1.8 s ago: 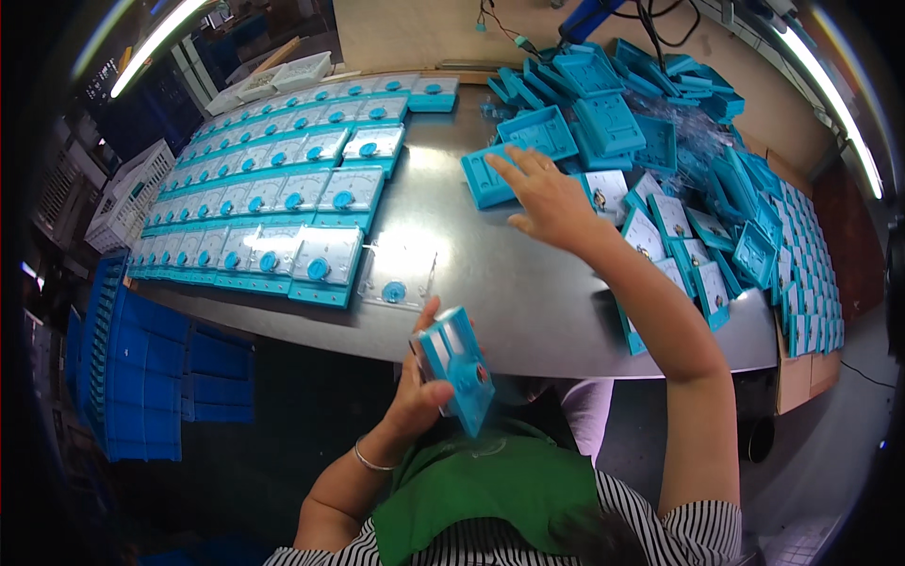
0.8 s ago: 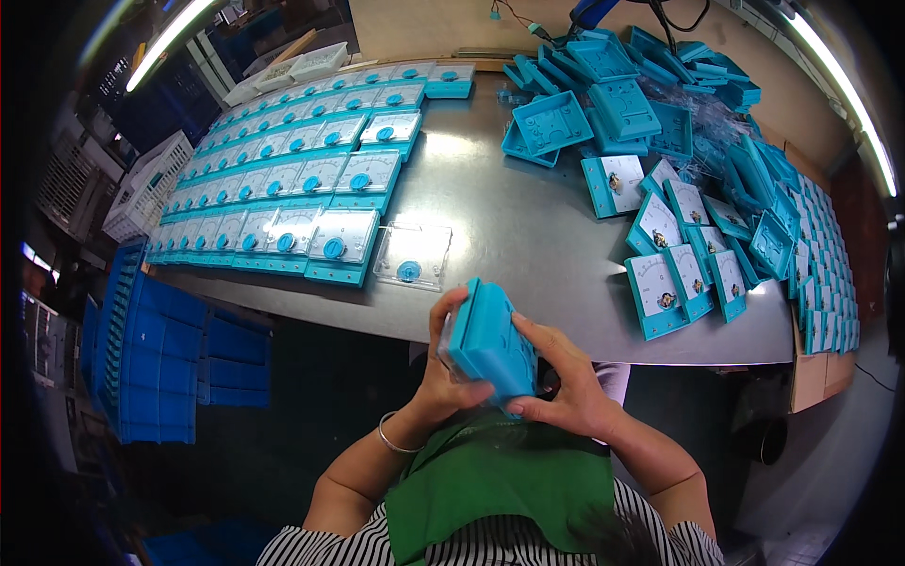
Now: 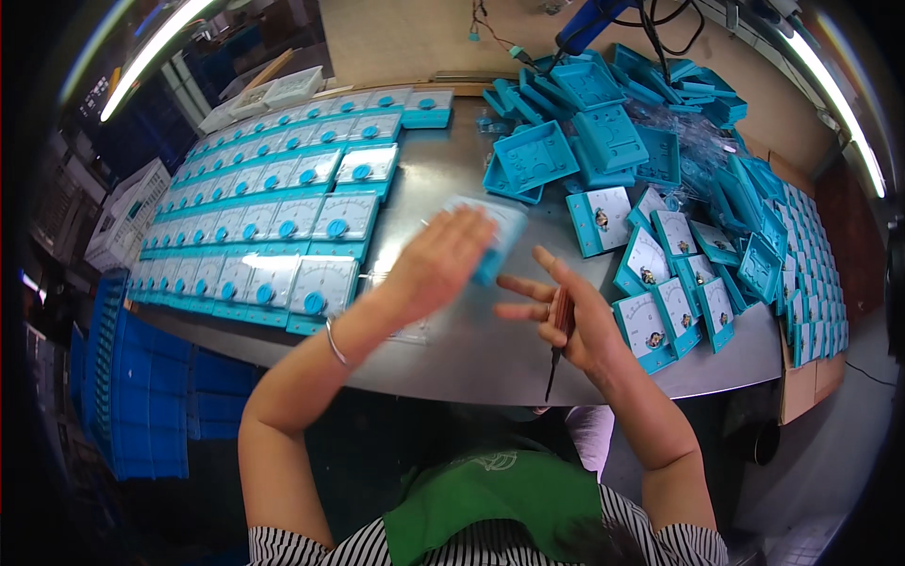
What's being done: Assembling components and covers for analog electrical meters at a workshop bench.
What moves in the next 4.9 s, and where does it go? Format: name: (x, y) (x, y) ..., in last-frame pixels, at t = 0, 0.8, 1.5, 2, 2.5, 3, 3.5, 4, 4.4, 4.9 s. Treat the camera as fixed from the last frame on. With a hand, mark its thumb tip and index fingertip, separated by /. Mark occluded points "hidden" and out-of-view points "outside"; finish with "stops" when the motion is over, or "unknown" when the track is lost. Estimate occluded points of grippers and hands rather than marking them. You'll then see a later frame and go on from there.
teal meter with clear cover: (484, 235) (422, 144) stops
teal meter panel with white dial: (646, 333) (632, 324) (541, 388) (526, 398) (488, 431) (439, 391) (422, 378) (422, 385) (503, 401) (506, 409)
clear cover with teal knob: (400, 314) (400, 314) (400, 314) (400, 314) (402, 305) (526, 337) (493, 356) (508, 342) (502, 382) (508, 392)
small brown-handled screwdriver: (559, 334) (577, 362) (598, 396) (553, 404) (505, 323) (580, 361) (565, 360) (550, 358) (552, 383) (558, 397)
left hand: (466, 262)/(489, 225) (595, 346)/(593, 342) (537, 402)/(539, 380) (521, 427)/(522, 398) (479, 460)/(486, 435) (434, 418)/(443, 391) (415, 399)/(422, 374) (412, 401)/(422, 379) (443, 383)/(493, 382) (448, 388)/(499, 389)
right hand: (558, 268)/(528, 269) (616, 380)/(633, 356) (644, 341)/(629, 326) (581, 323)/(567, 315) (424, 333)/(427, 322) (550, 374)/(543, 338) (510, 395)/(504, 336) (519, 382)/(518, 330) (522, 413)/(509, 363) (528, 427)/(514, 383)

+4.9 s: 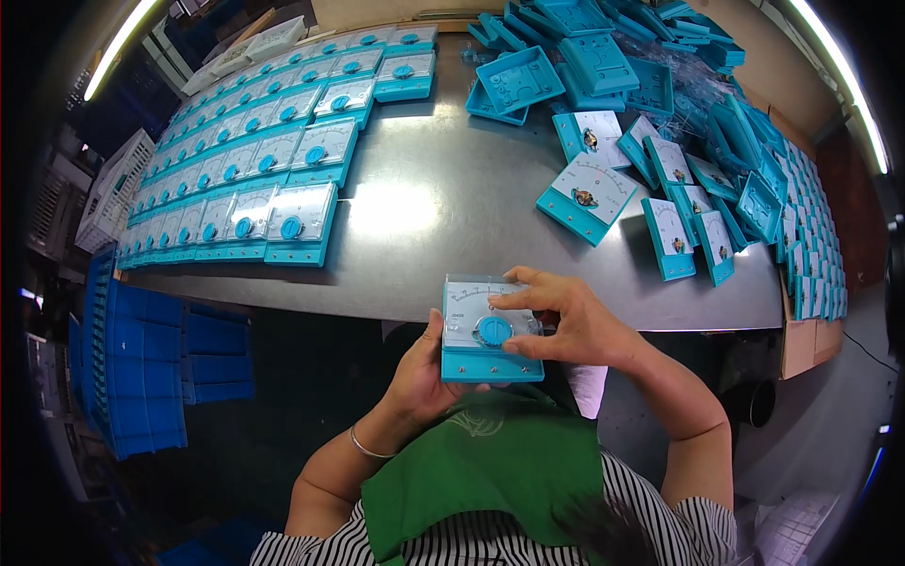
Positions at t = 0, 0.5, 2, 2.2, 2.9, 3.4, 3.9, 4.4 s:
teal meter panel with white dial: (492, 334) (483, 331) (503, 282) (475, 258) (390, 309) (377, 328) (388, 333) (386, 328)
clear cover with teal knob: (492, 311) (482, 318) (504, 273) (457, 264) (343, 312) (338, 326) stops
teal plastic back case: (519, 79) (519, 79) (519, 79) (519, 79) (481, 150) (467, 273) (474, 275) (465, 274)
small brown-handled screwdriver: (547, 318) (572, 312) (589, 320) (612, 288) (519, 162) (540, 192) (568, 236) (591, 257)
left hand: (429, 312)/(485, 314) (469, 363)/(483, 332) (489, 338)/(476, 278) (504, 298)/(428, 203) (374, 340)/(364, 240) (362, 362)/(346, 260) (366, 368)/(365, 263) (356, 358)/(357, 257)
right hand: (515, 351)/(499, 303) (537, 329)/(532, 297) (543, 336)/(541, 316) (504, 320)/(512, 281) (486, 171)/(496, 173) (497, 314)/(479, 265) (525, 221)/(506, 199) (499, 309)/(456, 251)

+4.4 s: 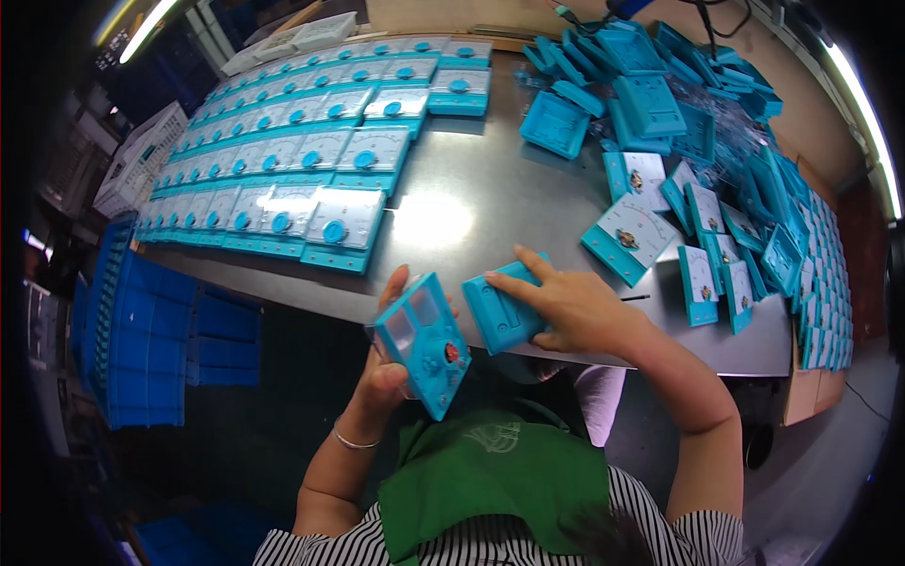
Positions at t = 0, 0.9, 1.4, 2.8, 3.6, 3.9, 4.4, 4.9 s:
teal meter panel with white dial: (423, 345) (474, 350) (513, 349) (448, 142) stops
clear cover with teal knob: (380, 344) (457, 353) (514, 343) (450, 131) stops
teal plastic back case: (509, 303) (502, 343) (536, 302) hidden hidden hidden hidden hidden
teal meter panel with white dial: (629, 238) (629, 238) (629, 238) (640, 252) (550, 345) (554, 367) (562, 356) (561, 364)
small brown-handled screwdriver: (629, 299) (607, 327) (592, 343) hidden (615, 328) (615, 338) (644, 352) (603, 364)
left hand: (399, 377)/(400, 271) (503, 410)/(448, 289) (490, 345)/(484, 279) (541, 272)/(553, 269) (511, 326)/(517, 323) (487, 323)/(496, 314) (531, 373)/(543, 362) unknown
right hand: (536, 338)/(503, 278) (506, 413)/(525, 317) (564, 354)/(549, 304) (611, 303)/(618, 289) (578, 335)/(566, 309) (580, 341)/(567, 320) (670, 294)/(648, 279) (660, 319)/(645, 302)

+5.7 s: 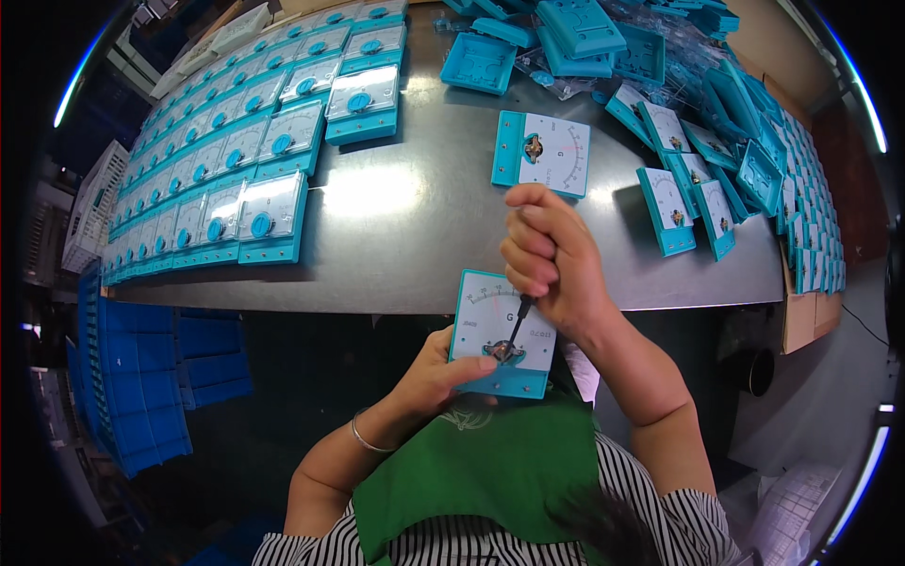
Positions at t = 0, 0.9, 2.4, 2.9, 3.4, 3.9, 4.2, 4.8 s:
teal meter panel with white dial: (502, 335) (423, 258) (425, 263) (439, 295) (490, 315) (489, 325) (498, 336) (506, 341)
clear cover with teal knob: hidden hidden (557, 247) (557, 246) (485, 282) (485, 299) (501, 325) (507, 329)
teal plastic back case: (478, 64) (470, 62) (456, 186) stops
small brown-handled screwdriver: (525, 304) hidden (611, 291) (592, 275) (542, 281) (544, 298) hidden hidden
left hand: (490, 357)/(500, 334) (434, 298)/(431, 277) (427, 293)/(431, 272) (438, 322)/(441, 296) (421, 296)/(478, 292) (418, 306)/(481, 305) (441, 331)/(495, 318) (471, 345)/(499, 325)
right hand: (532, 207)/(508, 202) (476, 104)/(478, 99) (584, 297)/(583, 279) (570, 291)/(566, 234) (512, 325)/(487, 257) (514, 344)/(489, 281) (531, 364)/(503, 301) (532, 371)/(509, 312)

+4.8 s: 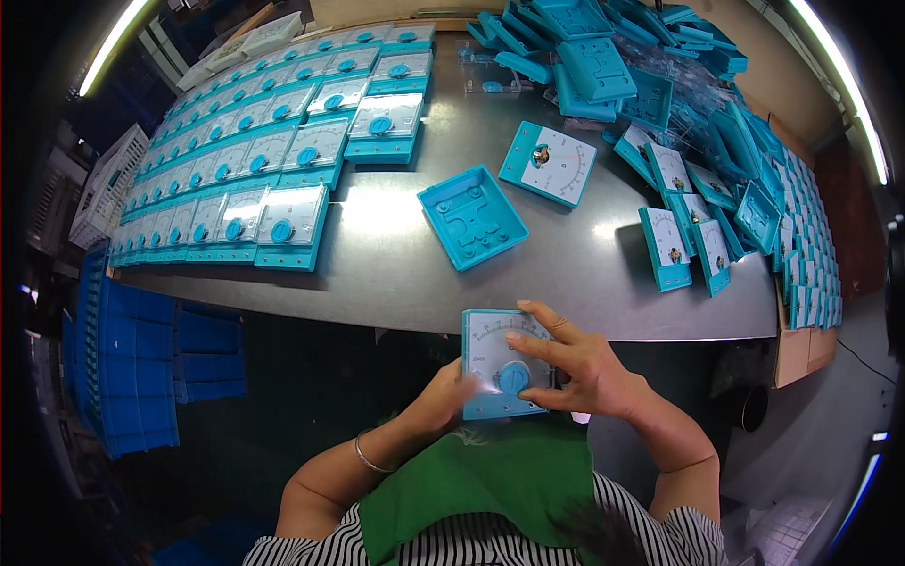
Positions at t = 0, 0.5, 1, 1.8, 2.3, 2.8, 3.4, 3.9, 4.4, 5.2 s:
teal meter panel with white dial: (508, 365) (498, 363) (504, 382) (488, 361) (506, 354) (509, 361) (499, 358) (509, 362) (509, 364) (423, 313)
clear cover with teal knob: (511, 354) (501, 354) (573, 273) (568, 271) (527, 326) (514, 335) (500, 345) (509, 350) (510, 351) (404, 329)
left hand: (476, 367)/(501, 350) (489, 396)/(496, 356) (502, 409)/(502, 375) (480, 379)/(487, 358) (451, 335)/(496, 337) (444, 336)/(500, 339) (487, 375)/(494, 350) (493, 386)/(504, 365) (494, 386)/(505, 368) (455, 362)/(379, 264)
right hand: (531, 396)/(514, 338) (521, 399)/(523, 309) (562, 330)/(585, 268) (576, 313)/(590, 258) (549, 368)/(543, 305) (531, 374)/(523, 315) (526, 381)/(517, 330) (512, 394)/(504, 383) (510, 400)/(507, 390) (466, 377)/(464, 347)

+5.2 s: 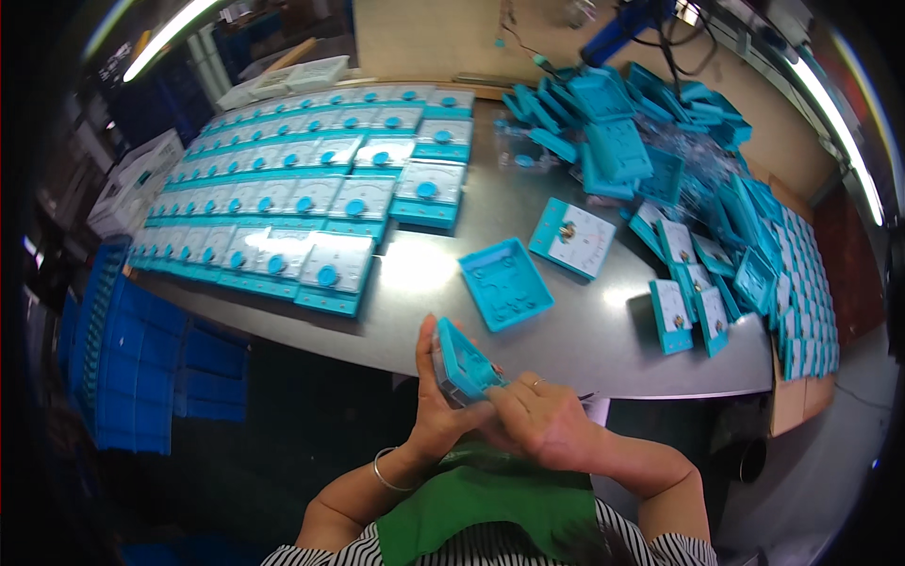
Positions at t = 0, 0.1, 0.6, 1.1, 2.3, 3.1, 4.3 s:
teal meter panel with white dial: (465, 364) (455, 379) (483, 407) (475, 380) (417, 248) stops
clear cover with teal knob: (447, 376) (427, 380) (462, 398) (453, 378) (424, 236) stops
teal plastic back case: (505, 284) (505, 284) (563, 330) (513, 370) hidden hidden hidden
teal meter panel with white dial: (573, 238) (573, 238) (573, 238) (573, 238) (563, 235) (531, 408) (533, 407)
small brown-handled screwdriver: hidden hidden (629, 371) hidden hidden hidden (560, 387)
left hand: (491, 407)/(424, 318) (465, 403)/(422, 318) (492, 430)/(470, 338) (493, 424)/(456, 323) (442, 256)/(423, 213) (515, 418)/(527, 399) (526, 427)/(528, 408)
right hand: (495, 422)/(498, 396) (496, 400)/(499, 372) (607, 332)/(607, 340) (532, 420)/(535, 345) (590, 262)/(600, 253) (530, 369)/(536, 340) (573, 305)/(554, 302)

